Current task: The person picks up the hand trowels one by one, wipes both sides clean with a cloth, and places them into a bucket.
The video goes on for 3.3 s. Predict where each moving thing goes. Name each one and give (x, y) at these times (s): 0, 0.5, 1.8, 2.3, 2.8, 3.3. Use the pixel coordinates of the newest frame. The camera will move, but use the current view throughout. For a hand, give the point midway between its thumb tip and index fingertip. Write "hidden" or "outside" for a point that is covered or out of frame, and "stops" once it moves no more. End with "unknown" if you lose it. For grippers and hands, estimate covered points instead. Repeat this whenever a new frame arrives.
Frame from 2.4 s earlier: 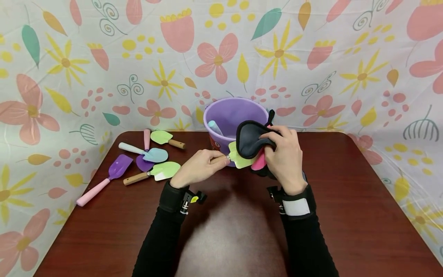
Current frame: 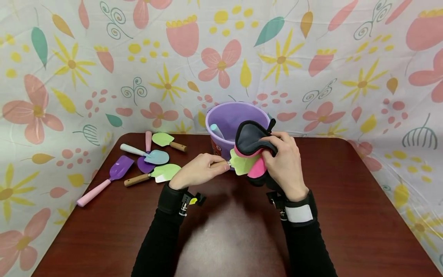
pink and dark gray cloth: (256, 148) (249, 149) (236, 152) (256, 143) (268, 142) (269, 140)
right hand: (270, 145) (263, 148) (249, 149) (270, 142) (284, 138) (286, 137)

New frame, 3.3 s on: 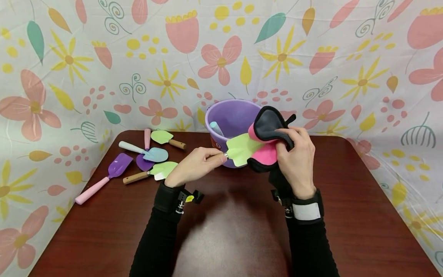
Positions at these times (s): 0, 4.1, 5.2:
pink and dark gray cloth: (270, 138) (255, 147) (267, 165)
green trowel with wooden handle: (230, 154) (240, 168) (231, 159)
left hand: (230, 163) (238, 176) (231, 167)
right hand: (286, 135) (266, 146) (273, 147)

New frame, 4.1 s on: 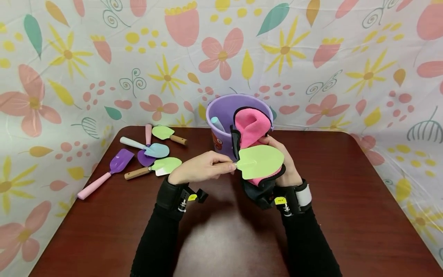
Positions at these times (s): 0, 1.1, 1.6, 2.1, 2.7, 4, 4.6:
pink and dark gray cloth: (256, 143) (269, 161) (265, 163) (260, 166) (270, 159) (310, 151) (311, 160)
green trowel with wooden handle: (242, 165) (233, 155) (236, 155) (235, 155) (232, 155) (226, 140) (230, 123)
left hand: (239, 172) (232, 163) (234, 164) (233, 163) (231, 164) (226, 145) (229, 127)

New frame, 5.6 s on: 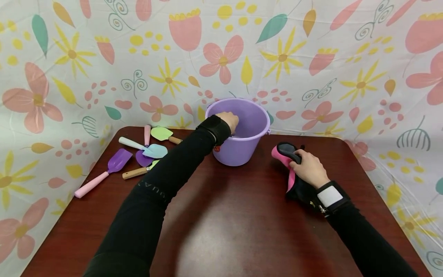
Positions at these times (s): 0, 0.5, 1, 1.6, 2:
right hand: (299, 158) (293, 160) (290, 159) (292, 157) unknown

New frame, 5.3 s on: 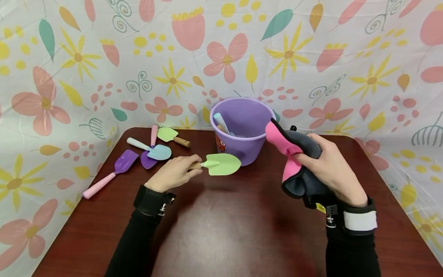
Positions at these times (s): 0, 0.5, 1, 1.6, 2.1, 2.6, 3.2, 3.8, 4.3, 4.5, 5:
pink and dark gray cloth: (300, 160) (269, 147) (251, 144) (244, 152) (243, 157) (252, 153) (257, 148) (243, 156) (250, 149) (262, 144) (265, 142)
green trowel with wooden handle: (206, 165) (225, 154) (233, 150) hidden hidden (229, 155) (235, 155) (226, 158) (232, 156) (241, 155) (241, 153)
left hand: (208, 170) (226, 162) (232, 156) (235, 158) (234, 164) (238, 158) (239, 159) (240, 164) (245, 161) (245, 159) (246, 157)
right hand: (299, 149) (276, 140) (265, 139) (250, 149) (252, 156) (264, 151) (269, 145) (251, 155) (262, 146) (272, 141) (276, 140)

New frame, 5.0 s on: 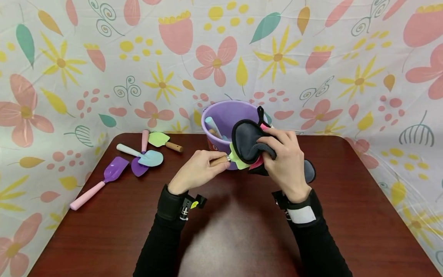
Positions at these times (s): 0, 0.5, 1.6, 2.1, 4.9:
pink and dark gray cloth: (256, 146) (237, 155) (272, 141) (278, 150) hidden
green trowel with wooden handle: (233, 157) (218, 160) (231, 154) (230, 152) (238, 161)
right hand: (267, 143) (247, 156) (287, 134) (283, 133) unknown

